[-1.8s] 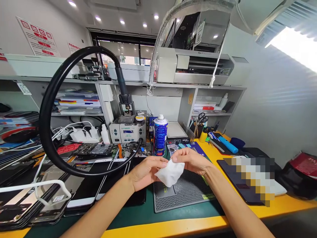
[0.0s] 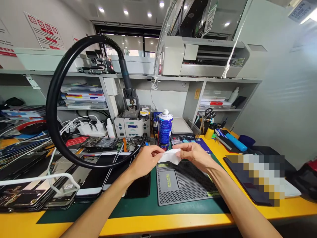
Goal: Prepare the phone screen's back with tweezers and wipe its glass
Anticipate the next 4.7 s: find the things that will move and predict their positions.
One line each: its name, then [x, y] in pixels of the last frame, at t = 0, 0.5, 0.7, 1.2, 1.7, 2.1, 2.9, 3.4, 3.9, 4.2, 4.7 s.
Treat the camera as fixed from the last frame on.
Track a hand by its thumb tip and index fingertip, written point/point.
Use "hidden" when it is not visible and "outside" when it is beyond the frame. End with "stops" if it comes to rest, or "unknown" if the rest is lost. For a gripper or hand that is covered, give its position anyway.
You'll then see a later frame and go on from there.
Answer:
white cleaning cloth: [170, 157] [166, 159] [168, 160] [170, 161] [169, 160] [170, 159] [167, 159] [169, 160] [195, 144] [186, 147] [186, 147]
left hand: [165, 155]/[167, 155] [161, 156]/[164, 154] [160, 156]/[163, 154] [163, 156]/[164, 154] [164, 154]/[164, 156] [162, 158]/[168, 159] [168, 154]/[167, 152] [168, 151]/[165, 151] [165, 148]/[162, 154] [167, 150]/[164, 156] [142, 186]/[146, 174]
right hand: [177, 155]/[173, 149] [173, 157]/[175, 159] [174, 153]/[178, 158] [173, 152]/[174, 160] [172, 152]/[176, 159] [173, 151]/[177, 159] [166, 163]/[164, 163] [170, 155]/[170, 161] [190, 138]/[191, 144] [192, 138]/[193, 138] [187, 140]/[187, 141]

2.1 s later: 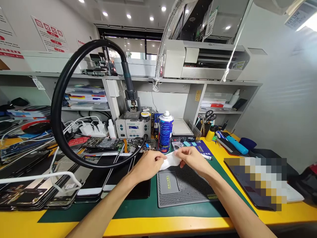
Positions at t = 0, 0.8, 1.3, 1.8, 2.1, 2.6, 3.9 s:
white cleaning cloth: [170, 161] [167, 160] [169, 161] [195, 146] [187, 148] stops
left hand: [162, 159]/[168, 160] [168, 155]/[167, 153] [168, 152]/[165, 153] [165, 149]/[162, 155] [168, 151]/[164, 157] [142, 187]/[147, 175] [91, 214]/[98, 204]
right hand: [173, 152]/[177, 160] [166, 164]/[164, 164] [170, 156]/[170, 162] [190, 140]/[192, 146] [192, 140]/[193, 140] [187, 141]/[188, 143] [156, 164]/[152, 167]

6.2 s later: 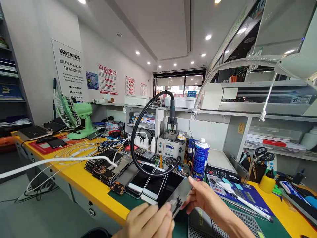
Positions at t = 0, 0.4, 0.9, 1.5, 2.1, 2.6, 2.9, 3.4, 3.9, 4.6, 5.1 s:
phone screen with silver back: [178, 197] [201, 185] [227, 182] [216, 186] [214, 175] [211, 178] [214, 185] [215, 188] [215, 181] [235, 197] [235, 198]
left hand: [166, 220]/[171, 217] [203, 220]/[203, 207] [212, 175]/[216, 185] [205, 174]/[232, 194] [219, 187]/[214, 182] [215, 193]/[204, 171] [214, 180]/[211, 177] [208, 174]/[235, 198] [222, 194]/[207, 175] [223, 196]/[232, 203] [225, 197]/[229, 204]
right hand: [188, 176]/[182, 198] [203, 175]/[201, 179] [225, 169]/[224, 177] [217, 173]/[215, 184] [221, 179]/[215, 168] [221, 176]/[215, 181] [227, 174]/[219, 179] [228, 175]/[227, 190] [230, 184]/[218, 168] [264, 190]/[227, 170] [258, 186]/[225, 171]

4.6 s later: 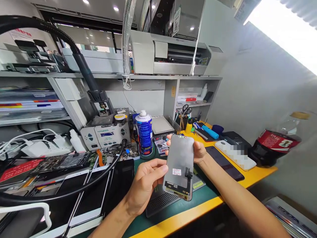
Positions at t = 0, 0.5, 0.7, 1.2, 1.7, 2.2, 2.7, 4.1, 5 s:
phone screen with silver back: [179, 166] [180, 166] [173, 158] [169, 157] [169, 158] [169, 158] [171, 157] [173, 154] [172, 153]
left hand: [169, 166]/[176, 166] [171, 167]/[175, 168] [167, 163]/[168, 162] [173, 174]/[171, 178] [173, 174]/[171, 177] [173, 175]/[169, 179] [171, 177]/[174, 180] [167, 172]/[165, 181] [164, 173]/[160, 185]
right hand: [196, 143]/[169, 136] [191, 141]/[168, 138] [178, 137]/[172, 140] [171, 143]/[169, 145] [171, 143]/[170, 146] [171, 144]/[168, 145] [172, 142]/[170, 145] [182, 149]/[188, 157] [179, 146]/[190, 154]

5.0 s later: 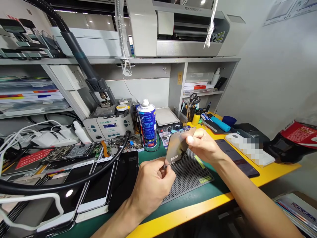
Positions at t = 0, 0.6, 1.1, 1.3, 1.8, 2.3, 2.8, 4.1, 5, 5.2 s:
phone screen with silver back: [177, 147] [176, 147] [175, 149] [170, 153] [163, 162] [165, 166] [163, 166] [146, 161] [114, 156] [117, 157]
metal tweezers: hidden hidden hidden hidden hidden hidden hidden [199, 146] [199, 146] [167, 148]
left hand: [169, 167]/[164, 180] [173, 169]/[170, 175] [174, 168]/[174, 175] [159, 147]/[175, 149] [151, 144]/[182, 156] [151, 145]/[185, 165] [156, 143]/[183, 164] [167, 162]/[156, 138] [136, 156]/[131, 146] [140, 157]/[138, 147]
right hand: [186, 140]/[199, 148] [182, 136]/[194, 146] [180, 135]/[188, 146] [176, 136]/[180, 149] [171, 146]/[178, 162] [171, 149]/[178, 162] [173, 141]/[186, 151] [161, 152]/[161, 160] [179, 147]/[175, 146] [180, 147]/[178, 148]

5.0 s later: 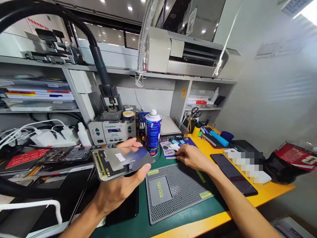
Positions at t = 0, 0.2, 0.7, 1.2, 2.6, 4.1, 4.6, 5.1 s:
phone screen with silver back: [123, 162] [126, 163] [126, 164] [128, 166] [150, 173] [165, 195] [163, 190] [164, 189]
metal tweezers: [172, 157] [173, 158] [187, 144] [189, 149] [178, 149] [182, 149] stops
left hand: [144, 163]/[140, 153] [147, 165]/[146, 154] [147, 164]/[147, 153] [149, 167]/[151, 165] [162, 184]/[156, 165] [168, 190]/[170, 183] [167, 184]/[167, 177] [163, 179]/[153, 165]
right hand: [180, 158]/[176, 157] [182, 158]/[179, 159] [183, 146]/[185, 144] [183, 150]/[187, 157] [173, 147]/[176, 154] [176, 147]/[181, 151] [176, 147]/[181, 152] [177, 145]/[181, 150]

